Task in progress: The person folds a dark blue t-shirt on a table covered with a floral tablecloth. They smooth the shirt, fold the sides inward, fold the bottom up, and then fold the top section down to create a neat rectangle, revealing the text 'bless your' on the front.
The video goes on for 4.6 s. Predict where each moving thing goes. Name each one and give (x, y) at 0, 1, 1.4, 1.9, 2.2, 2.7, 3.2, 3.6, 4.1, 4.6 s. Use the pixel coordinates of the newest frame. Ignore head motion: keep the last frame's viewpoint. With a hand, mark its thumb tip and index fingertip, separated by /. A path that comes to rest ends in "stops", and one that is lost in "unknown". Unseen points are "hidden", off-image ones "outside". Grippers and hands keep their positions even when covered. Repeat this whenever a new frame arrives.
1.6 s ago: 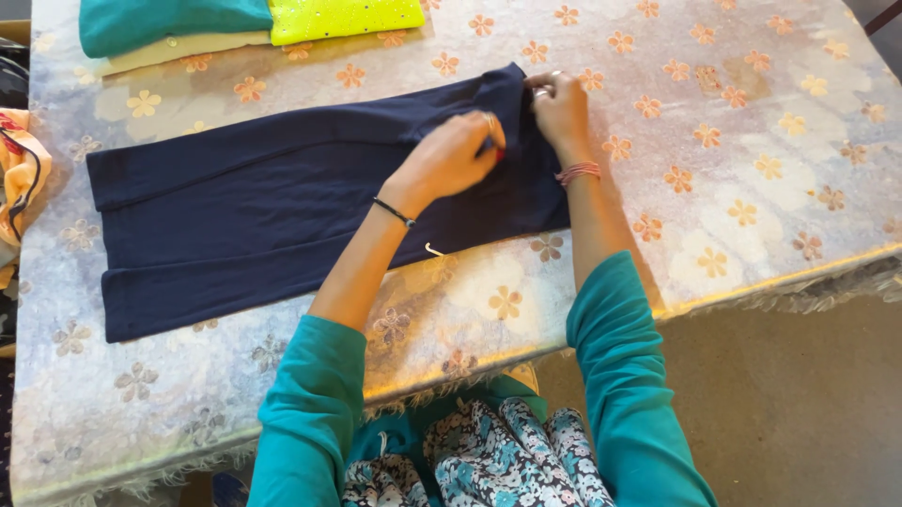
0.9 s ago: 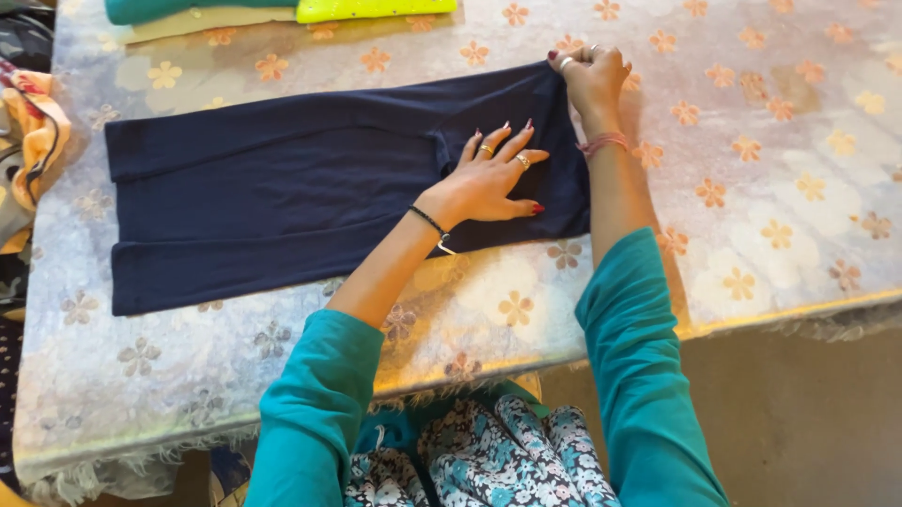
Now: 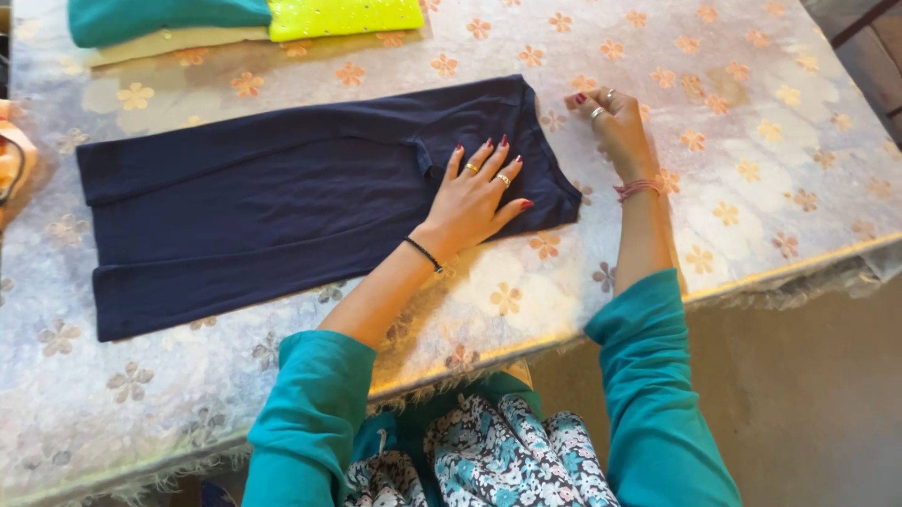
dark blue t-shirt: (327, 208) (333, 214) (332, 214) (331, 211) (333, 212) (340, 216) (336, 214) (336, 225) (346, 214) (346, 197)
left hand: (524, 201)/(515, 156) (483, 194)/(484, 167) (442, 148)/(431, 137) (470, 177)/(437, 133) (450, 168)/(419, 126) (425, 240)/(398, 175) (481, 287)/(475, 224) (516, 299)/(507, 227) (539, 309)/(549, 252) (488, 193)/(483, 139)
right hand: (579, 96)/(570, 97) (530, 173)/(542, 168) (517, 172)/(532, 159) (522, 162)/(531, 156) (528, 154)/(537, 150) (581, 239)/(578, 202) (609, 224)/(602, 223) (592, 220)/(588, 201) (583, 156)/(592, 130) (551, 85)/(553, 87)

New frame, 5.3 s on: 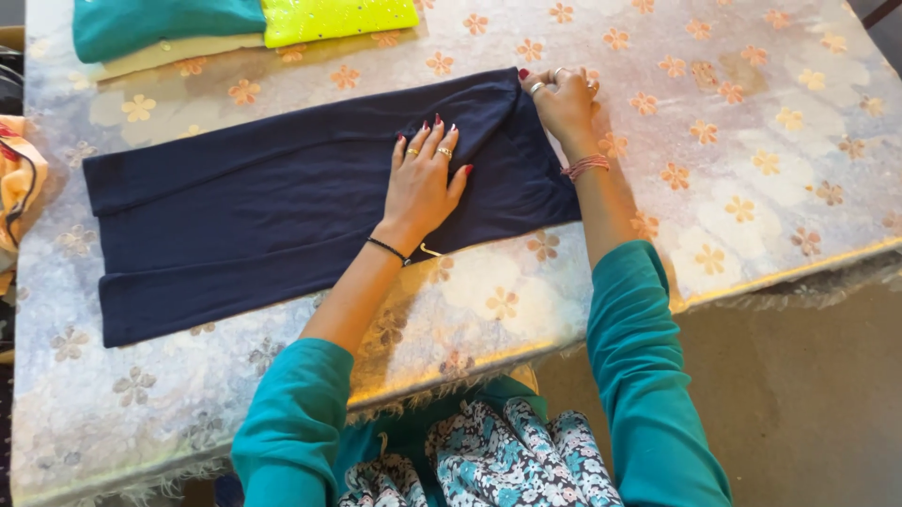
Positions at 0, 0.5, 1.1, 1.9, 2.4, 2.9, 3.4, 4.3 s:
left hand: (464, 168)/(451, 128) (461, 165)/(461, 139) (457, 169)/(425, 125) (429, 158)/(426, 153) (448, 182)/(464, 140) (473, 128)/(470, 125) (493, 202)/(463, 143) (500, 205)/(482, 160)
right hand: (525, 75)/(536, 86) (509, 81)/(521, 86) (565, 104)/(577, 103) (564, 123)/(576, 124) (561, 124)/(574, 124) (560, 126)/(571, 128) stops

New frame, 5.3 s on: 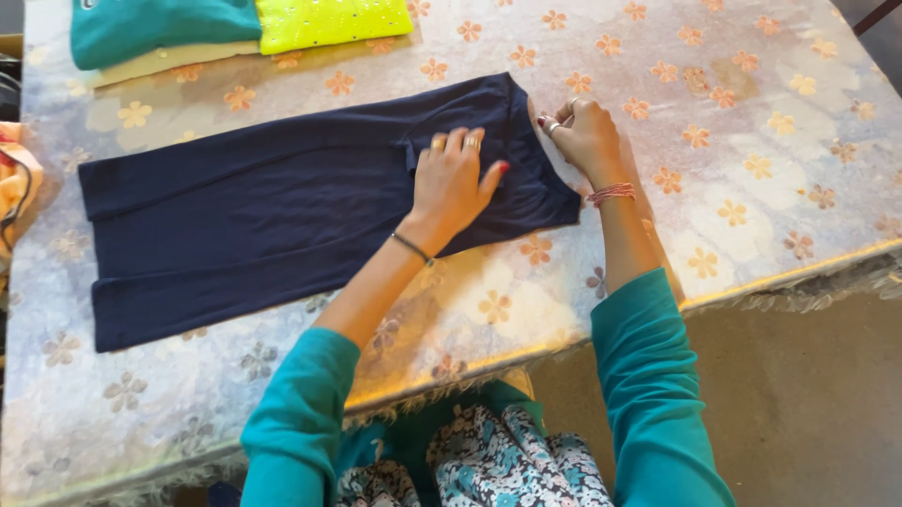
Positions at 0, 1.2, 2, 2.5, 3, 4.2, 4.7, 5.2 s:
dark blue t-shirt: (327, 210) (310, 208) (282, 222) (276, 222) (262, 223) (256, 218) (243, 226) (246, 219)
left hand: (506, 166)/(480, 129) (501, 126)/(479, 81) (476, 85)/(464, 90) (368, 95)/(394, 105) (372, 95)/(396, 104) (222, 95)/(205, 81) (161, 152)/(153, 149) (124, 152)/(121, 154)
right hand: (544, 120)/(558, 124) (534, 193)/(567, 184) (506, 217)/(522, 212) (438, 298)/(438, 280) (463, 264)/(458, 240) (251, 317)/(246, 310) (158, 345)/(162, 338) (161, 341)/(154, 321)

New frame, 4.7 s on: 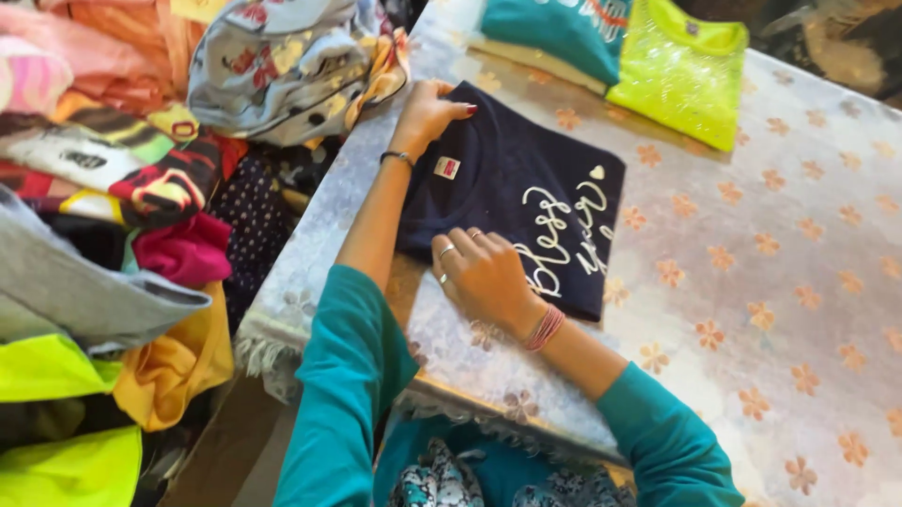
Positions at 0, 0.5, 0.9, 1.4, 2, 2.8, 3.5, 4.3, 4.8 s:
dark blue t-shirt: (514, 201) (520, 198) (523, 197) (524, 208) (518, 190) (511, 188) (516, 186) (606, 241) (611, 270)
left hand: (472, 108)/(464, 102) (456, 95)/(445, 94) (452, 92)/(442, 91) (435, 149)/(424, 133) (551, 201)/(545, 149) (521, 195)/(515, 129) (586, 324)/(596, 276) (579, 345)/(602, 337) (616, 357)/(638, 283)
right hand: (436, 257)/(444, 254) (434, 255)/(439, 237) (431, 264)/(433, 231) (432, 262)/(431, 247) (572, 189)/(573, 167) (569, 277)/(562, 258) (595, 150)/(622, 141) (723, 279)/(725, 258) (621, 256)/(643, 202)

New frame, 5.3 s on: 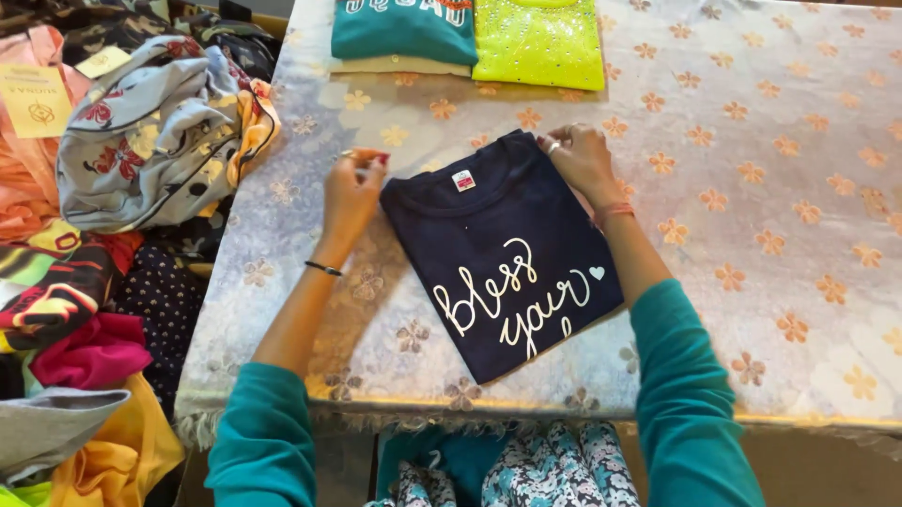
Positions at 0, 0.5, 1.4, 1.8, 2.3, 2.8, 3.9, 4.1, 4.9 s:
left hand: (379, 161)/(381, 156) (396, 184)/(382, 186) (409, 178)/(391, 152) (471, 229)/(451, 180) (462, 232)/(467, 228) (312, 155)/(291, 117) (436, 293)/(436, 290) (426, 295)/(429, 297) (484, 270)/(474, 209)
right hand: (545, 140)/(553, 137) (532, 138)/(545, 137) (523, 135)/(531, 120) (505, 235)/(518, 178) (572, 186)/(584, 163) (551, 204)/(554, 192) (456, 329)/(464, 322) (452, 332)/(460, 328) (457, 373)/(460, 362)

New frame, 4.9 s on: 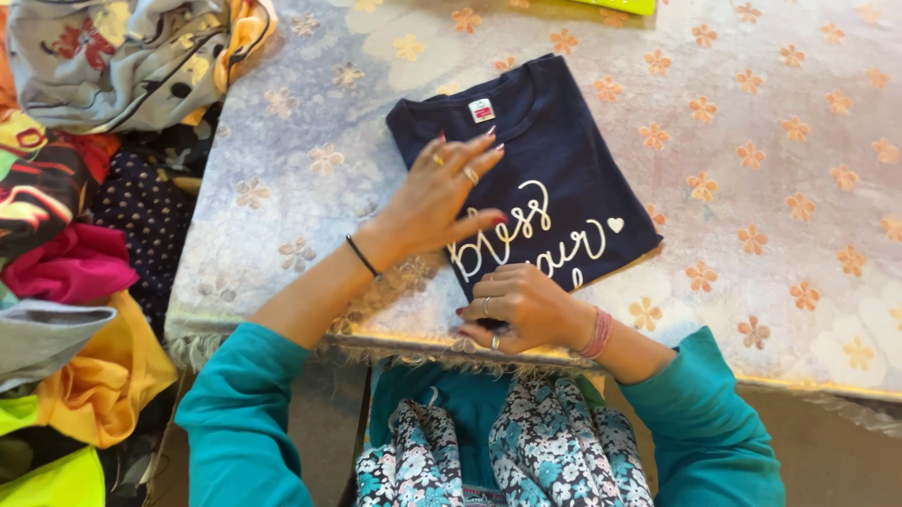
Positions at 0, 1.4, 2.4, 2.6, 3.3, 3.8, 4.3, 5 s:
dark blue t-shirt: (519, 183) (513, 186) (513, 186) (512, 187) (511, 185) (504, 195) (505, 182) (501, 180)
left hand: (501, 222)/(496, 150) (505, 248)/(509, 167) (506, 251)/(509, 168) (506, 249)/(509, 168) (514, 221)/(509, 164) (569, 69)/(576, 68) (549, 60)/(554, 47) (542, 34)/(548, 17)
right hand: (465, 331)/(468, 320) (650, 207)/(651, 210) (660, 227)/(654, 207) (666, 225)/(668, 205) (666, 216)/(665, 208) (653, 214)/(655, 194) (654, 189)/(653, 195) (656, 201)/(651, 195)

